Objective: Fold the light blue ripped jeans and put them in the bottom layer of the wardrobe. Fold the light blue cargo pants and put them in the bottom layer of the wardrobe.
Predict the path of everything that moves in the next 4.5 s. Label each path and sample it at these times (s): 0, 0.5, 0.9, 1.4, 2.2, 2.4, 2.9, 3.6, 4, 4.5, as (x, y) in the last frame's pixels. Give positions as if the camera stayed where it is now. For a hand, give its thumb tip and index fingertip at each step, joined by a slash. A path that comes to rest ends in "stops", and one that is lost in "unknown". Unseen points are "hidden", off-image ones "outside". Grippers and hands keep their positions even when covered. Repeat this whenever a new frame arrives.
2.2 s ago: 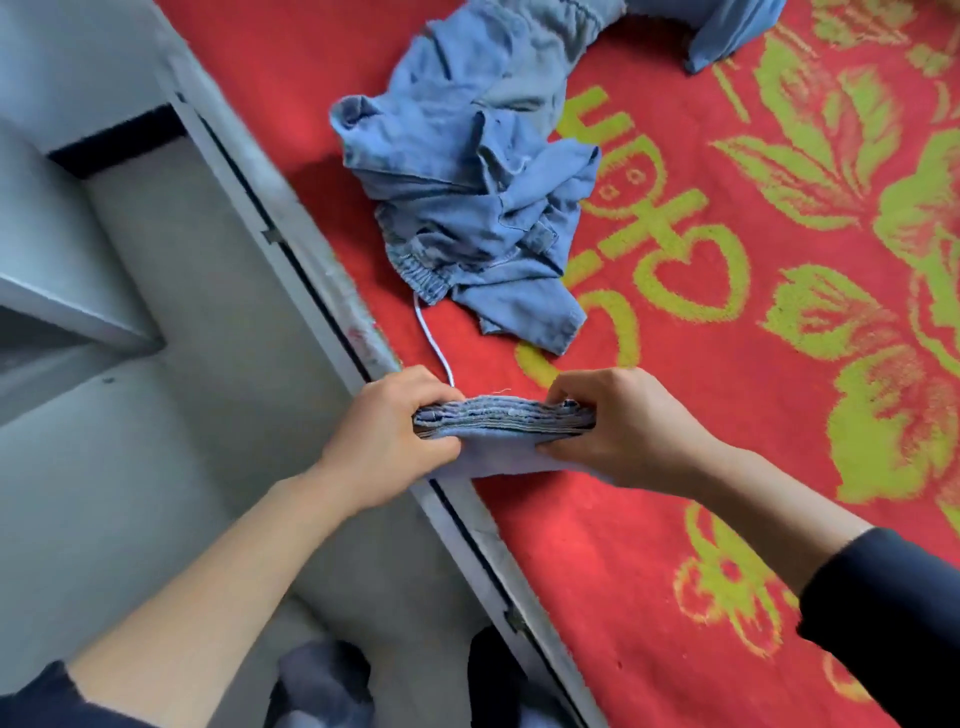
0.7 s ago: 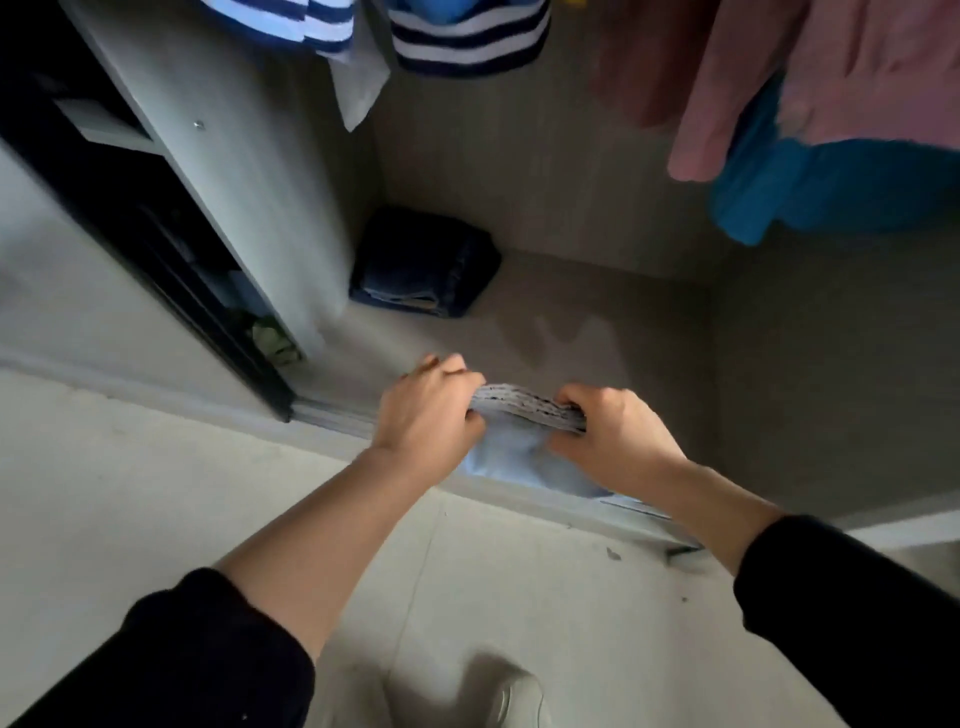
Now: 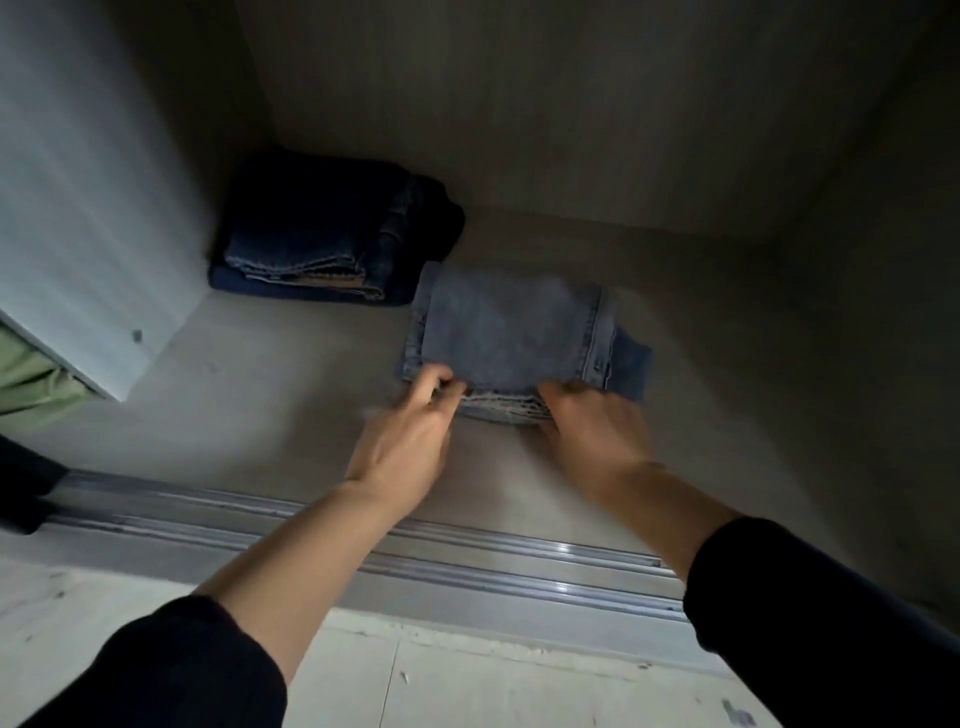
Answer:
folded light blue jeans: (518, 339) (523, 263) (519, 233) (519, 233) (519, 233) hidden hidden hidden hidden hidden
left hand: (434, 427)/(460, 382) (482, 339)/(481, 294) (496, 337)/(482, 298) (715, 138)/(642, 126) unknown
right hand: (552, 413)/(539, 381) (547, 344)/(563, 308) (528, 355)/(553, 316) (878, 360)/(859, 204) unknown

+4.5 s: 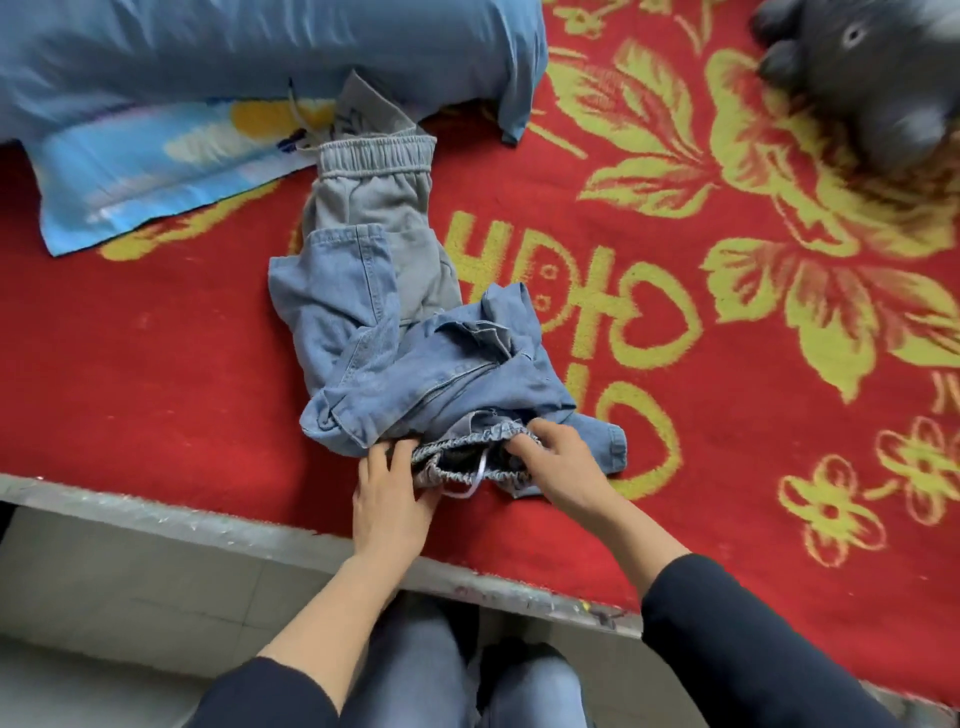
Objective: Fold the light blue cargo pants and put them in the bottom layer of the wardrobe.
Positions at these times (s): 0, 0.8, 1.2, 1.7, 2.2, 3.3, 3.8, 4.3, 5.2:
light blue cargo pants: (435, 383) (709, 523) (733, 546) (694, 586) (689, 620) outside outside outside (788, 470)
left hand: (439, 484)/(416, 443) outside outside outside outside unknown
right hand: (509, 439)/(532, 454) outside outside (924, 688)/(894, 588) outside unknown

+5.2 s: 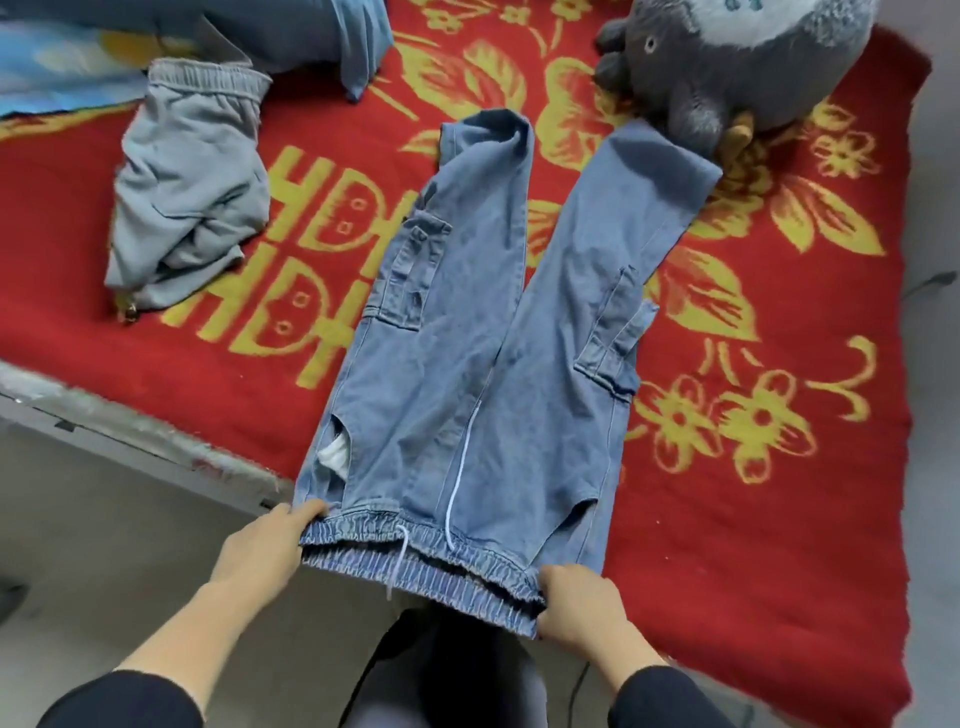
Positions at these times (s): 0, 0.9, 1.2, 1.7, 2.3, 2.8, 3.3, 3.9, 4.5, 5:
light blue cargo pants: (495, 375) (502, 393) (504, 389) (497, 395) (491, 361) (467, 295) (467, 273) (472, 275) (490, 333) (505, 363)
left hand: (284, 537)/(326, 500) (427, 537)/(372, 548) (382, 529)/(382, 534) (366, 550)/(345, 557) (392, 291)/(368, 275) (420, 254)/(381, 217) (425, 249)/(384, 214) (420, 234)/(385, 211) (430, 253)/(385, 222) (539, 447)/(514, 414)
right hand: (551, 608)/(551, 598) (624, 474)/(655, 468) (491, 593)/(513, 564) (506, 581)/(513, 574) (478, 276)/(473, 277) (449, 139)/(456, 124) (471, 95)/(478, 98) (517, 147)/(536, 148) (540, 259)/(549, 235) (613, 364)/(622, 329)

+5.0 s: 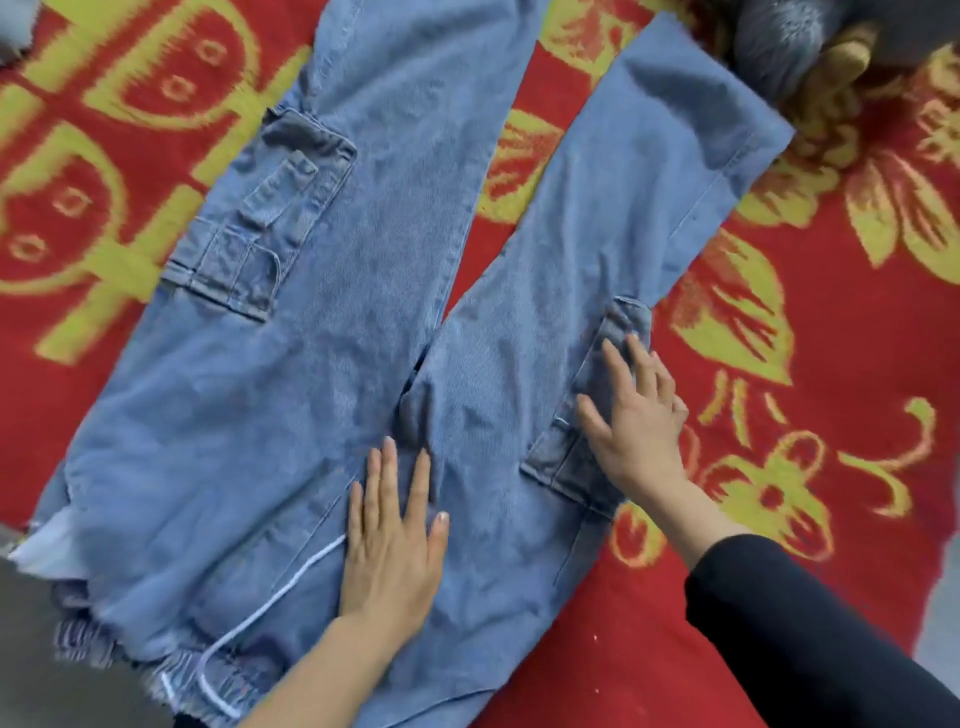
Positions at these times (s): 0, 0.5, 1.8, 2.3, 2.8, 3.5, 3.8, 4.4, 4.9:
light blue cargo pants: (413, 368) (410, 399) (279, 307) (284, 298) (384, 254) (381, 203) (366, 217) (305, 287) (234, 355)
left hand: (439, 516)/(413, 452) (499, 667)/(486, 557) (70, 577)/(84, 555) (136, 363)/(94, 280) (311, 200)/(302, 145) (264, 126)/(278, 140) (260, 117)/(278, 142) (173, 348)/(179, 335) (13, 563)/(35, 559)
right hand: (581, 395)/(606, 343) (593, 446)/(597, 458) (239, 428)/(254, 378) (323, 295)/(347, 250) (559, 153)/(580, 177) (386, 1)/outside (387, 81)/(416, 38) (332, 369)/(353, 322) (197, 628)/(292, 561)

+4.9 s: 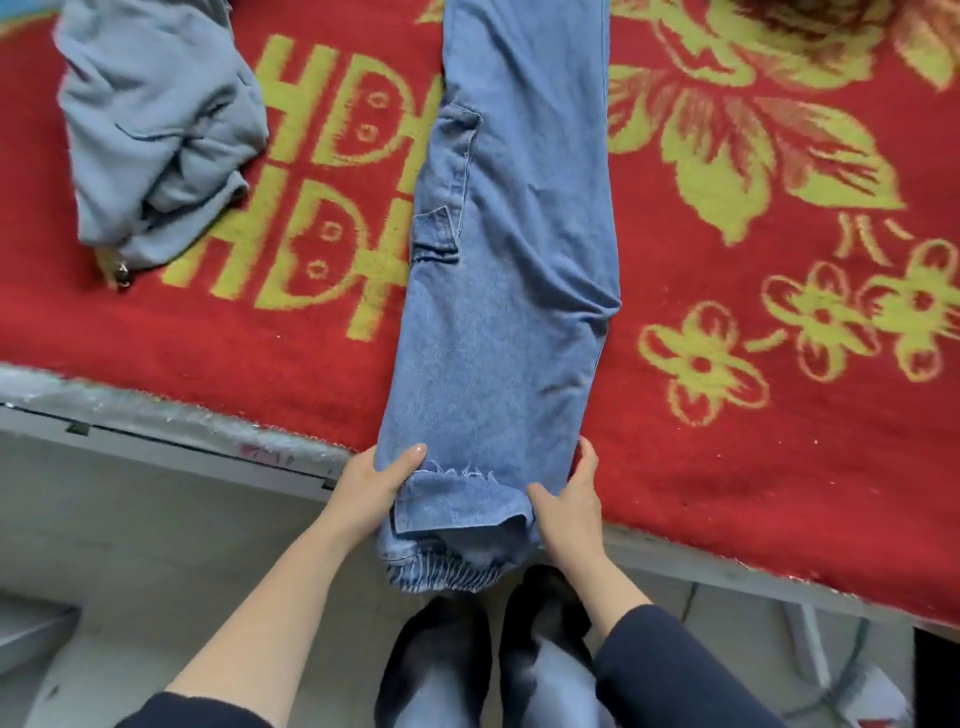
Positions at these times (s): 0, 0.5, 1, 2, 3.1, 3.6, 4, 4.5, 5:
light blue cargo pants: (510, 278) (509, 361) (521, 220) (524, 159) (519, 122) (521, 305) (516, 237) (505, 261) (513, 280)
left hand: (425, 446)/(429, 447) (429, 596)/(429, 599) (434, 178)/(446, 177) (532, 98)/(516, 48) (457, 219)/(499, 179) (434, 329)/(444, 337) (441, 189)/(450, 190) (473, 169)/(465, 166) (503, 199)/(472, 194)
right hand: (534, 481)/(576, 426) (568, 583)/(567, 595) (651, 222)/(655, 227) (547, 123)/(556, 73) (570, 231)/(565, 236) (589, 351)/(592, 362) (561, 183)/(585, 195) (525, 191)/(523, 163) (532, 220)/(534, 199)

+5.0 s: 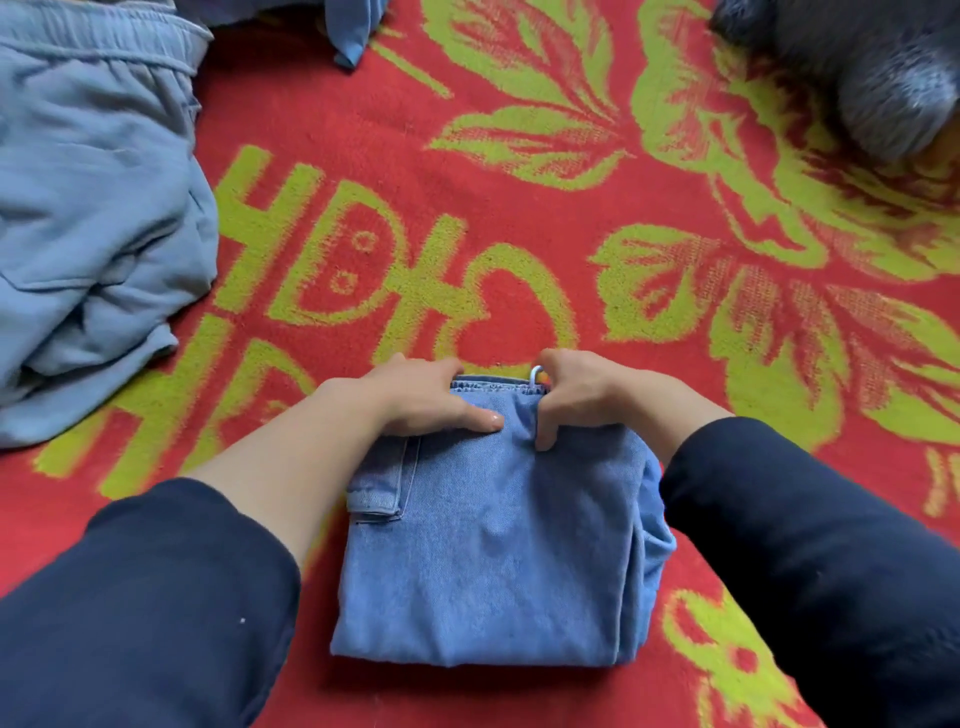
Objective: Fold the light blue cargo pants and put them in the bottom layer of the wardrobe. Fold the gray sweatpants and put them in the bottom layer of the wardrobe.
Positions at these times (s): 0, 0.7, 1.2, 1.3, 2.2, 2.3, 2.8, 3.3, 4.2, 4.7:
light blue cargo pants: (502, 525) hidden hidden hidden outside outside outside outside hidden hidden
left hand: (502, 420)/(464, 378) outside unknown
right hand: (537, 444)/(543, 404) outside unknown

